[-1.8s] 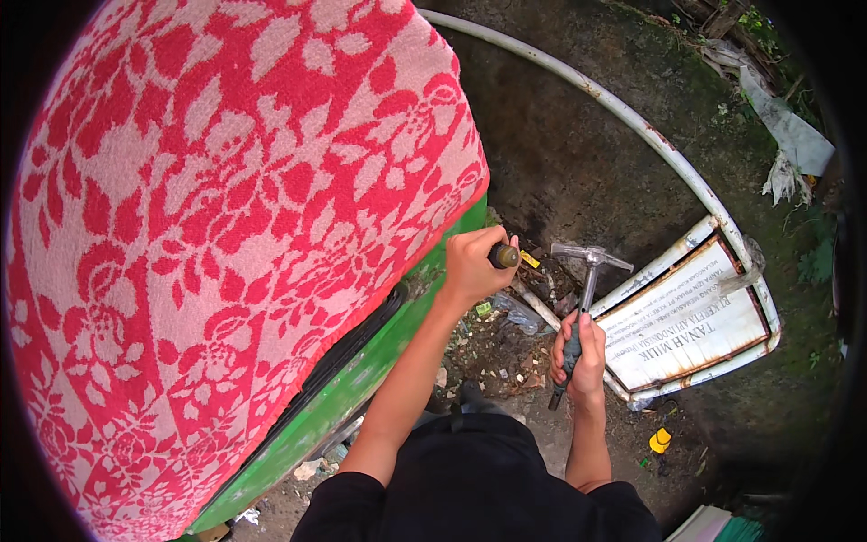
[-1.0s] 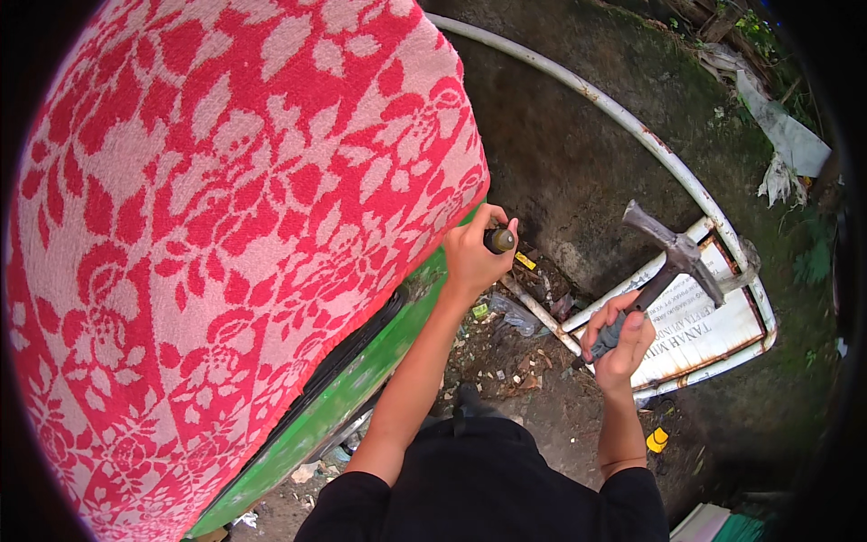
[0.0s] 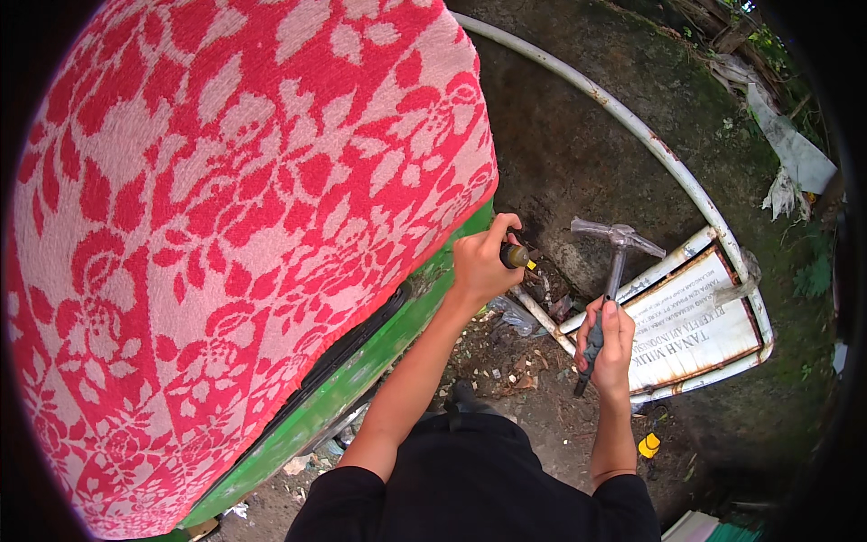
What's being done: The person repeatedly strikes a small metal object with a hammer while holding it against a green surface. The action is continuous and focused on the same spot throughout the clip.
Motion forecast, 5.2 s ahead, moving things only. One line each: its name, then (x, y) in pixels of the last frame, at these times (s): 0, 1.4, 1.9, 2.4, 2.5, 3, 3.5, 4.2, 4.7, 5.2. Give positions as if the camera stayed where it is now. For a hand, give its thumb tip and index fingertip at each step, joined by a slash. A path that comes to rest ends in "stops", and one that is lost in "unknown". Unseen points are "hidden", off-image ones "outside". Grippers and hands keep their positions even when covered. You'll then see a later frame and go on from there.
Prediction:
metal hammer with grey grip: (612, 282) (601, 285) (662, 286) (620, 282) (628, 278) (667, 267) (648, 279) (593, 287) (562, 300) (611, 291)
chisel with dark olive handle: (511, 255) (506, 249) (505, 249) (503, 256) (504, 249) (503, 240) (504, 243) (507, 247) (497, 276) (513, 256)
left hand: (514, 248)/(516, 227) (511, 247)/(508, 229) (513, 244)/(507, 222) (512, 247)/(505, 234) (512, 241)/(505, 228) (511, 237)/(503, 218) (511, 235)/(501, 221) (514, 246)/(507, 223) (506, 270)/(501, 255) (518, 253)/(516, 235)
right hand: (613, 302)/(589, 322) (601, 301)/(579, 322) (644, 301)/(609, 315) (622, 300)/(598, 323) (627, 297)/(603, 319) (671, 285)/(639, 310) (634, 300)/(609, 319) (592, 302)/(579, 328) (566, 309)/(557, 337) (611, 309)/(589, 329)

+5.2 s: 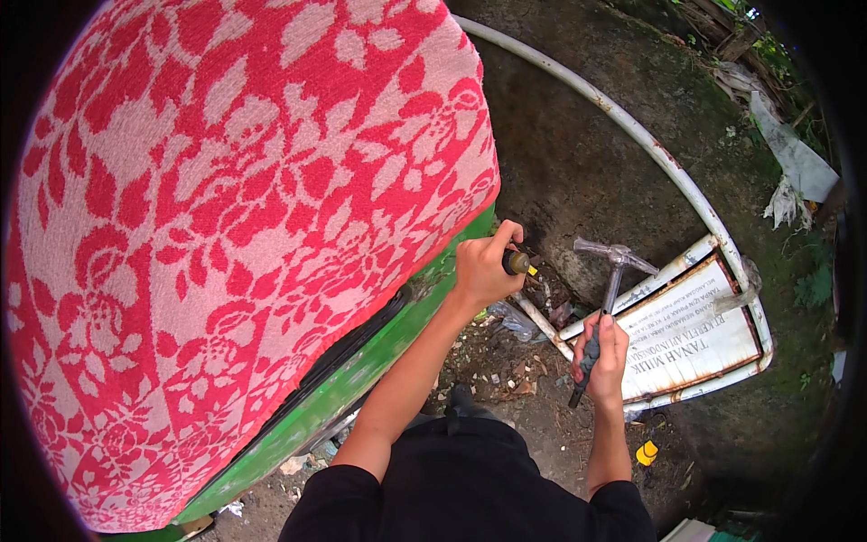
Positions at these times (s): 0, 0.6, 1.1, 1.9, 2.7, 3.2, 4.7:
metal hammer with grey grip: (610, 298) (634, 321) (688, 336) (586, 298) (568, 301) (574, 313) (566, 302)
chisel with dark olive handle: (513, 262) (510, 259) (512, 258) (514, 259) (506, 253) (495, 266) (506, 256)
left hand: (518, 258)/(517, 240) (516, 254)/(512, 236) (517, 254)/(514, 236) (518, 254)/(516, 237) (514, 247)/(509, 233) (504, 260)/(498, 246) (515, 249)/(507, 232)
right hand: (610, 316)/(587, 335) (629, 338)/(600, 352) (676, 351)/(639, 346) (584, 314)/(566, 335) (572, 316)/(559, 334) (572, 322)/(554, 342) (589, 322)/(568, 336)

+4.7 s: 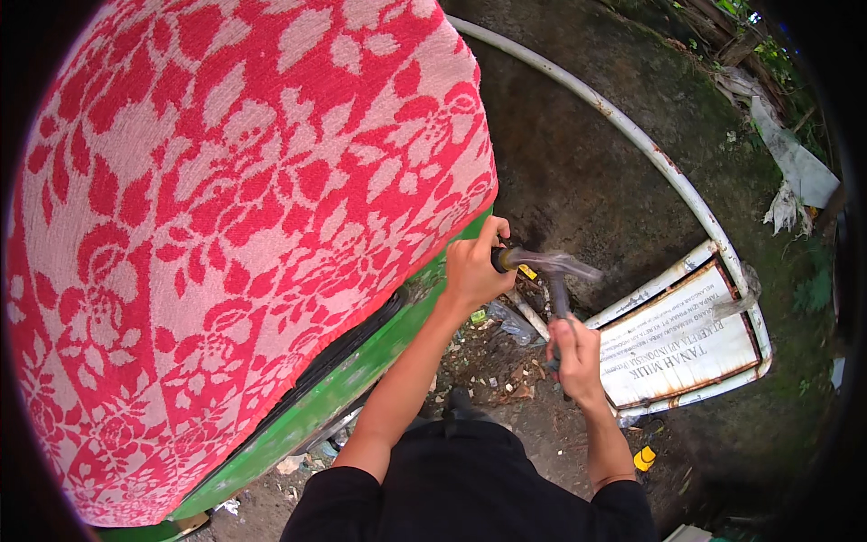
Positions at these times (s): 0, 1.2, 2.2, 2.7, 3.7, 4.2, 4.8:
metal hammer with grey grip: (559, 305) (610, 310) (640, 293) (609, 305) (606, 308) (591, 316) (590, 314)
chisel with dark olive handle: (500, 259) (497, 276) (501, 286) (503, 277) (501, 285) (501, 281) (509, 291)
left hand: (509, 252)/(501, 235) (503, 265)/(500, 244) (504, 282)/(505, 261) (507, 272)/(506, 249) (505, 278)/(502, 259) (509, 273)/(503, 255) (513, 288)/(514, 263)
right hand: (583, 325)/(562, 339) (608, 331)/(580, 347) (634, 313)/(603, 326) (609, 324)/(582, 340) (600, 325)/(578, 342) (586, 334)/(568, 351) (587, 330)/(567, 349)

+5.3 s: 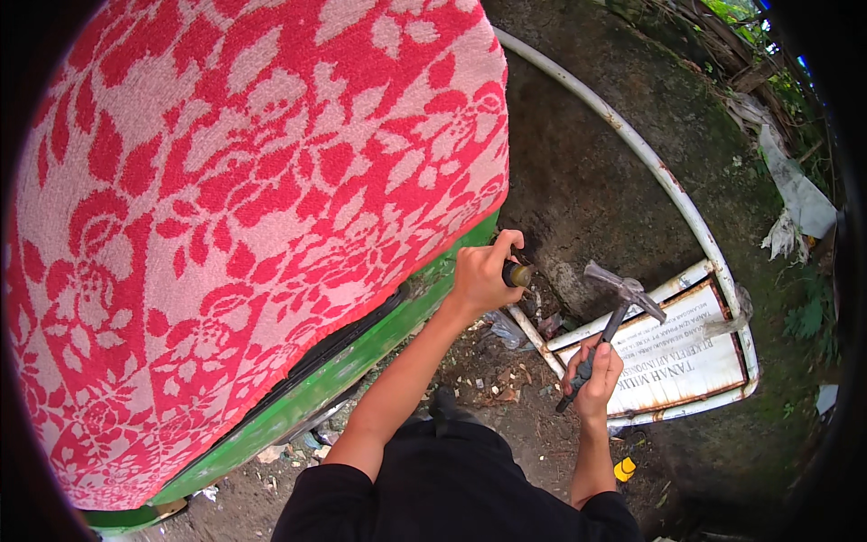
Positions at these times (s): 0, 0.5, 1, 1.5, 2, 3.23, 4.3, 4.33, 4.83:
metal hammer with grey grip: (611, 325) (596, 322) (620, 318) (613, 338) (577, 324) (587, 329) (632, 329) (630, 329) (573, 327)
right hand: (606, 343)/(580, 357) (591, 338)/(568, 350) (615, 336)/(588, 350) (607, 353)/(577, 360) (573, 338)/(554, 354) (584, 346)/(562, 356) (628, 346)/(599, 355) (625, 345)/(596, 354) (584, 339)/(564, 349)

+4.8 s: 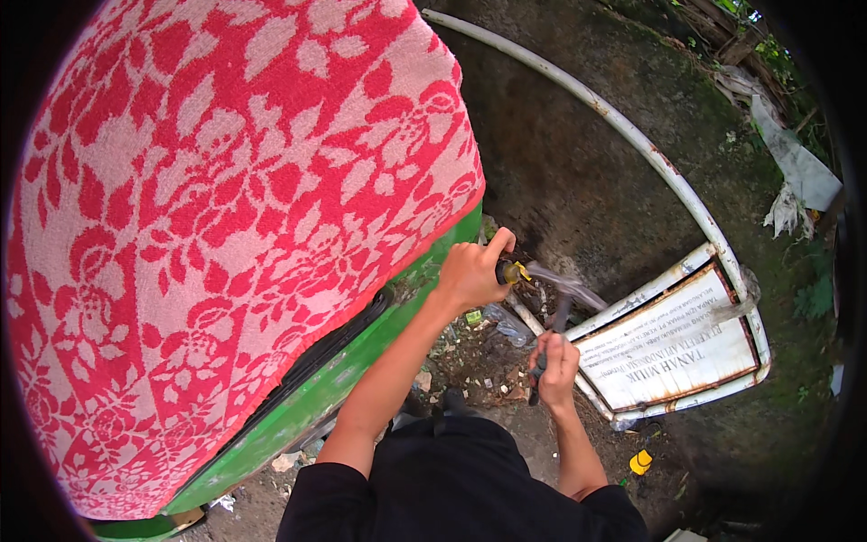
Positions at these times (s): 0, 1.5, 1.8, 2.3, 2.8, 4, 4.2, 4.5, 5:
metal hammer with grey grip: (559, 322) (611, 292) (614, 286) (614, 279) (601, 292) (601, 286) (593, 291) (603, 296) (604, 301)
chisel with dark olive handle: (505, 271) (500, 244) (497, 245) (496, 270) (498, 268) (501, 274) (494, 269) (503, 287) (500, 277)
left hand: (502, 274)/(505, 248) (500, 245)/(497, 224) (501, 249)/(494, 222) (494, 273)/(490, 249) (500, 272)/(496, 246) (500, 273)/(496, 253) (501, 271)/(494, 251) (506, 278)/(499, 267) (507, 267)/(495, 256)
right hand: (570, 335)/(553, 346) (599, 314)/(571, 331) (599, 308)/(574, 324) (614, 297)/(584, 317) (601, 311)/(575, 332) (601, 304)/(576, 323) (593, 308)/(570, 328) (602, 314)/(576, 333) (603, 318)/(577, 337)

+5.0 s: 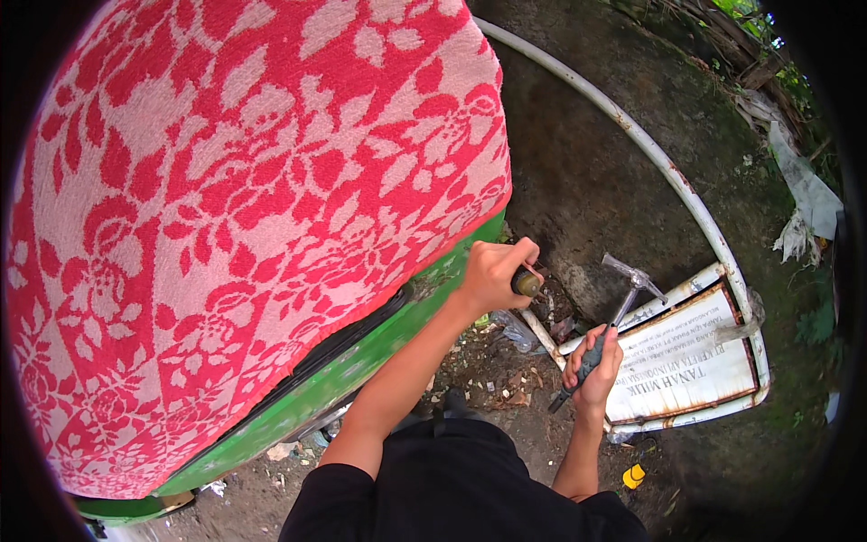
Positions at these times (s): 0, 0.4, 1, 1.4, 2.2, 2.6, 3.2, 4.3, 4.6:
metal hammer with grey grip: (620, 313) (631, 320) (626, 321) (633, 326) (589, 295) (649, 287) (624, 295) (583, 292) (635, 295)
chisel with dark olive handle: (523, 282) (540, 286) (531, 274) (524, 254) (533, 237) (534, 236) (538, 271) (530, 251) (517, 272)
left hand: (531, 273)/(520, 261) (539, 280)/(536, 264) (536, 272)/(530, 255) (533, 250)/(524, 236) (535, 239)/(531, 222) (537, 237)/(533, 221) (538, 276)/(542, 253) (534, 257)/(533, 238) (521, 271)/(519, 254)
right hand: (619, 329)/(591, 346) (629, 335)/(600, 351) (626, 337)/(599, 351) (634, 341)/(605, 356) (603, 311)/(579, 328) (646, 304)/(614, 315) (625, 309)/(602, 329) (612, 317)/(586, 330) (633, 315)/(606, 332)

